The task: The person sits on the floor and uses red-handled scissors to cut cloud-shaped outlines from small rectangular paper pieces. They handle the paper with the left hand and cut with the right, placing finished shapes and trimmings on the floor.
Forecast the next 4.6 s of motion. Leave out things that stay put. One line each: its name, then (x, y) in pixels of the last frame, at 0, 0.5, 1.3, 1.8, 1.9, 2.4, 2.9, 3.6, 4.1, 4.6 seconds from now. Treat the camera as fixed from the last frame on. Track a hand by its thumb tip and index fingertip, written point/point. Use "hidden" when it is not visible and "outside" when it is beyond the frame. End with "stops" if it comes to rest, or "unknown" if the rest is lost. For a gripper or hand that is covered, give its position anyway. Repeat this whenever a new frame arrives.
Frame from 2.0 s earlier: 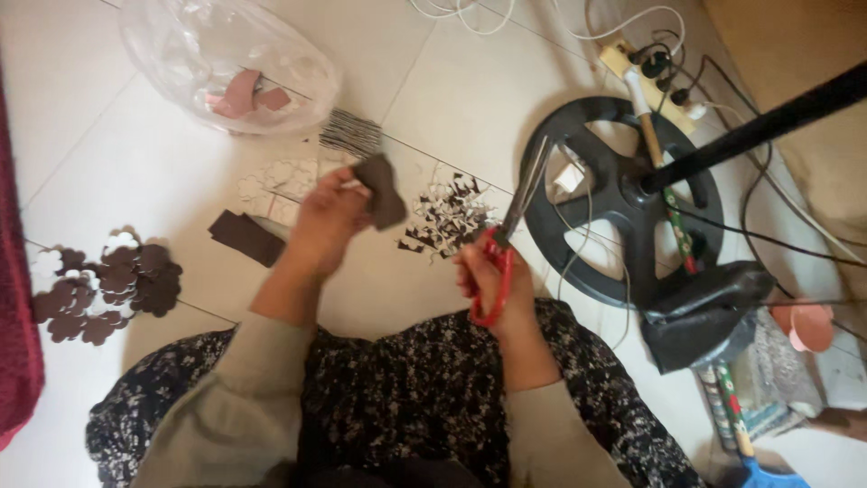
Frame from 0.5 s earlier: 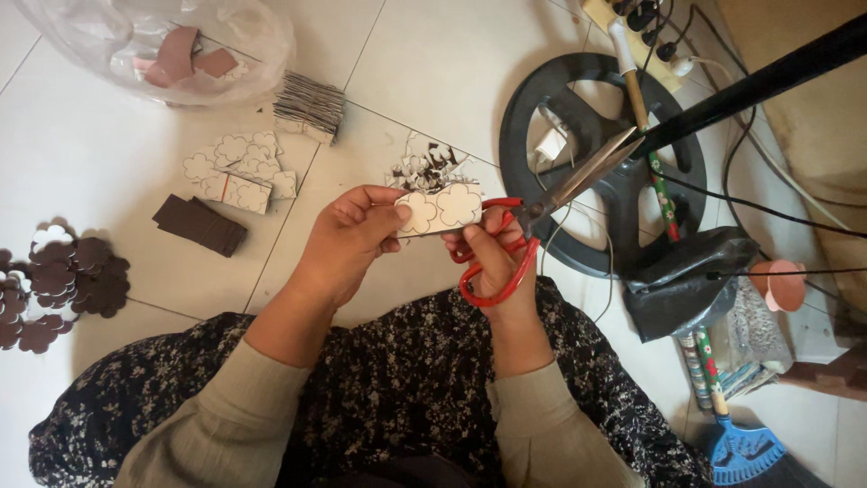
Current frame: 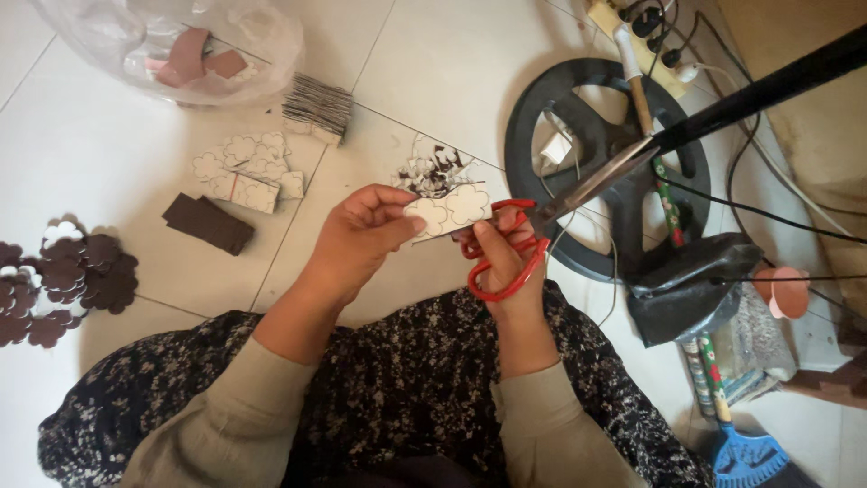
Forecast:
red-handled scissors: (545, 217) (529, 211) (519, 206) (518, 210) (521, 212) (534, 214) (536, 219) (537, 230) (543, 234) (537, 245)
paper piece with cloud outlines: (447, 211) (446, 211) (438, 221) (436, 223) (439, 224) (446, 227) (444, 237) (430, 256) (434, 257) (436, 246)
paper piece with cloud outlines: (225, 157) (225, 157) (226, 149) (253, 122) (268, 134) (350, 154) (391, 159) (434, 202) (445, 201) (418, 178)
left hand: (419, 223)/(415, 204) (405, 211)/(401, 200) (203, 131)/(192, 135) (230, 117)/(217, 113) (234, 136)/(224, 127) (331, 180)/(321, 168) (345, 184)/(365, 179) (400, 230)/(424, 207) (418, 234)/(419, 232) (422, 231)/(405, 215)
right hand: (483, 229)/(501, 228) (476, 221)/(500, 223) (468, 222)/(487, 224) (467, 224)/(486, 229) (468, 225)/(488, 229) (477, 229)/(498, 229) (477, 239)/(497, 230) (458, 246)/(486, 244) (467, 254)/(491, 248) (455, 255)/(487, 251)

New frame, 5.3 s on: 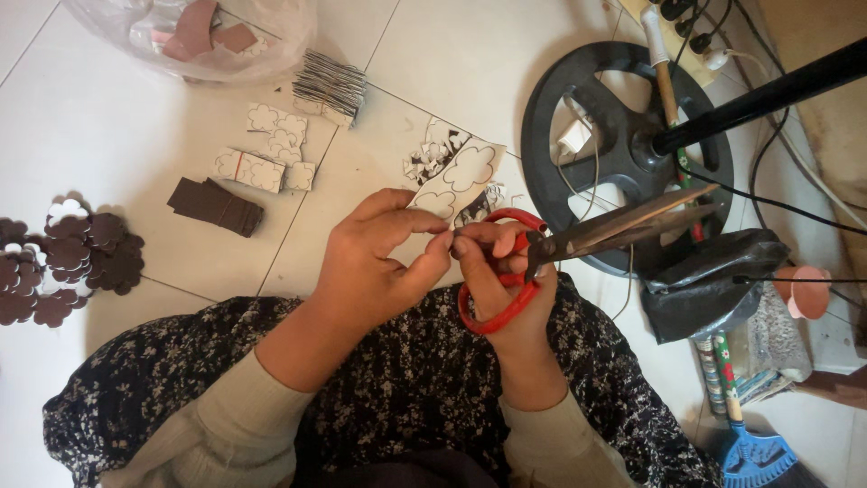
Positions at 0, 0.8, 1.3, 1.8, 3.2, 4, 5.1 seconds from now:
red-handled scissors: (550, 248) (543, 213) (543, 211) (571, 216) (451, 249) stops
paper piece with cloud outlines: (436, 248) (448, 236) (448, 234) (459, 235) (394, 187) (395, 185) (384, 174)
paper piece with cloud outlines: (458, 182) (368, 135) (245, 151) stops
left hand: (443, 239)/(436, 224) (374, 166)/(379, 156) (413, 206)/(413, 199) (450, 243)/(452, 244) (420, 202)/(415, 183) (421, 201)/(418, 182) (413, 198)/(411, 180)
right hand: (464, 248)/(492, 246) (478, 228)/(503, 224) (481, 225)/(501, 223) (506, 217)/(525, 227) (431, 281)/(426, 277) (440, 276)/(436, 281) (434, 273)/(444, 280)

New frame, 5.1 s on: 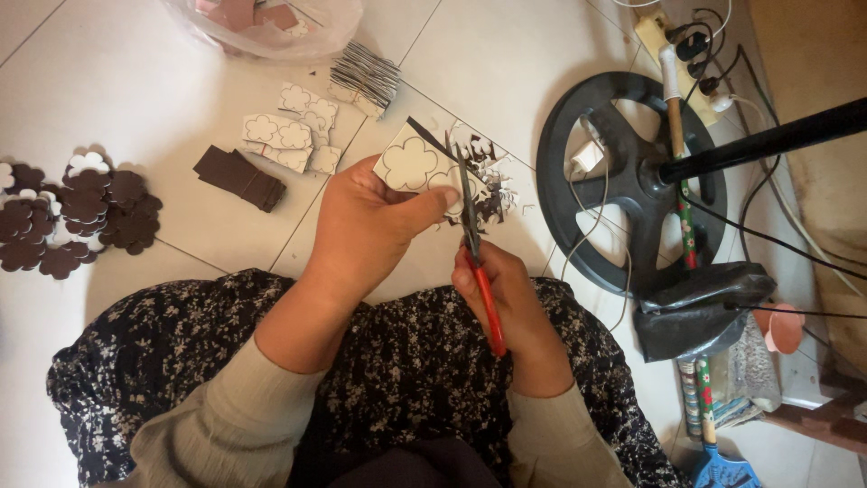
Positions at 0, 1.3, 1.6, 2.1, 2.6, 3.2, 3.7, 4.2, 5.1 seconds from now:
red-handled scissors: (473, 245) (493, 257) (499, 256) (507, 249) (500, 250) (500, 247) (498, 246) (502, 239) (489, 237)
paper piece with cloud outlines: (424, 171) (443, 205) (455, 214) (477, 222) (464, 214) (457, 209) (445, 208) (459, 170) (441, 151)
left hand: (449, 195)/(448, 178) (469, 218)/(465, 206) (475, 220)/(476, 224) (488, 232)/(494, 236) (474, 222)/(475, 220) (470, 221)/(467, 221) (456, 212)/(453, 202) (480, 209)/(478, 203) (465, 194)/(450, 206)
right hand: (456, 269)/(461, 278) (489, 287)/(457, 270) (495, 285)/(466, 271) (492, 264)/(466, 252) (482, 263)/(471, 271) (478, 263)/(470, 269) (477, 268)/(473, 273) (482, 254)/(472, 256) (471, 251)/(460, 263)

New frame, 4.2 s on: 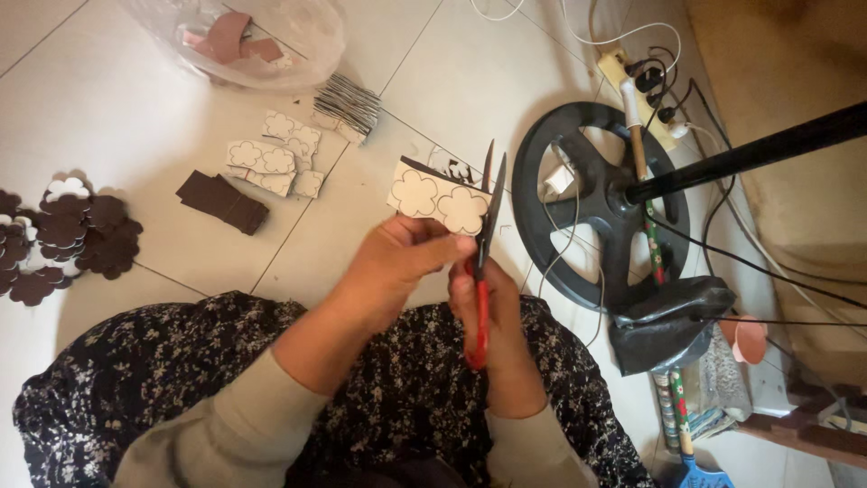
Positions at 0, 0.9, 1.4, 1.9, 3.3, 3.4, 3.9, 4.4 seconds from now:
red-handled scissors: (480, 262) (467, 259) (467, 259) (460, 258) (451, 270) stops
paper piece with cloud outlines: (439, 198) (421, 181) (421, 178) (423, 164) (426, 187) (426, 187) (434, 184) (439, 192)
left hand: (458, 234)/(457, 228) (444, 220)/(430, 231) (443, 219)/(426, 227) (436, 211)/(435, 214) (416, 224)/(412, 233) (415, 226)/(410, 235) (419, 220)/(421, 224) (419, 226)/(419, 232)
right hand: (461, 276)/(452, 278) (451, 272)/(440, 284) (450, 276)/(440, 289) (441, 274)/(431, 285) (436, 299)/(442, 303) stops

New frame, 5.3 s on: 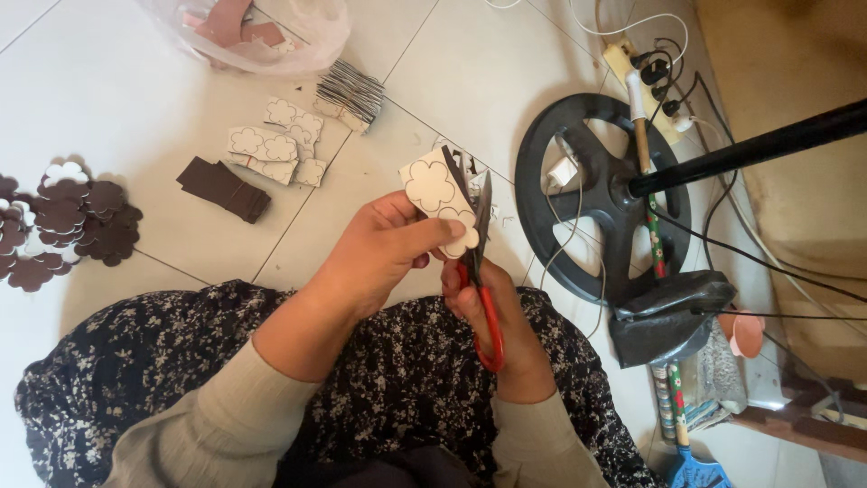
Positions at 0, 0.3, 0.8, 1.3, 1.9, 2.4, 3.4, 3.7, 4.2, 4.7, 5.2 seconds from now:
red-handled scissors: (475, 268) (482, 261) (479, 258) (478, 260) (474, 263) (472, 251) (464, 254) stops
paper piece with cloud outlines: (440, 202) (445, 206) (438, 202) (435, 201) (429, 198) (445, 173) stops
left hand: (454, 226)/(453, 223) (470, 228)/(467, 226) (456, 224)/(457, 212) (450, 224)/(454, 209) (436, 223)/(443, 210) (454, 204)/(451, 210) (439, 204)/(430, 216) (439, 203)/(431, 216) (442, 202)/(435, 215) (438, 203)/(430, 215) (435, 204)/(433, 205)
right hand: (468, 291)/(450, 292) (469, 275)/(448, 262) (461, 275)/(453, 280) (461, 278)/(455, 283) (449, 287)/(459, 296) (450, 265)/(445, 272) (443, 276)/(445, 281) (445, 274)/(443, 279) (451, 271)/(441, 277) (446, 275)/(441, 278) (443, 277)/(441, 279)

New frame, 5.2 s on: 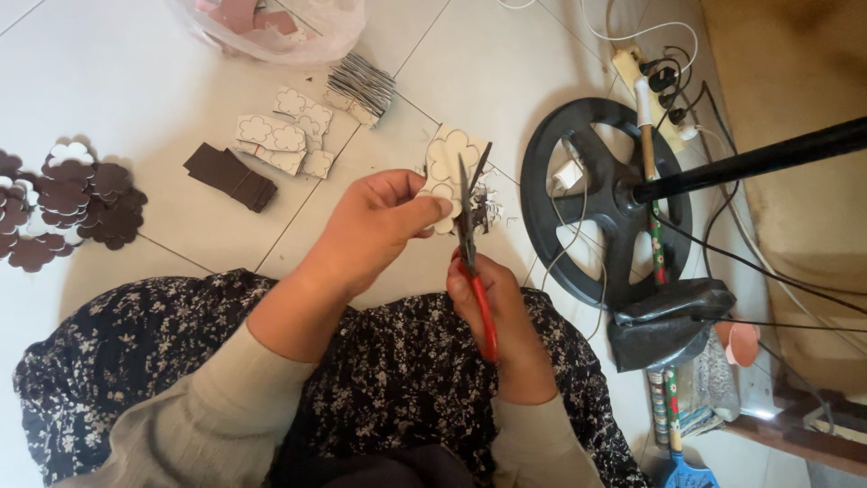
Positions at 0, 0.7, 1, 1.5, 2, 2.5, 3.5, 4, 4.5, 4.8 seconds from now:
paper piece with cloud outlines: (450, 178) (474, 176) (472, 176) (476, 177) (470, 181) (472, 184) (480, 187) (477, 199) (473, 207) (472, 212)
left hand: (444, 204)/(442, 205) (456, 210)/(457, 211) (452, 209)/(452, 210) (454, 214)/(455, 208) (446, 202)/(442, 210) (443, 207)/(438, 213) (454, 213)/(447, 225) (447, 211)/(437, 220) (442, 218)/(433, 226) (439, 220)/(432, 226)
right hand: (449, 278)/(447, 280) (461, 263)/(449, 271) (457, 264)/(451, 274) (453, 268)/(446, 271) (440, 264)/(438, 267) (444, 266)/(438, 266) (447, 266)/(437, 268) (450, 273)/(444, 277) (449, 283)/(451, 286) (452, 288)/(456, 294)

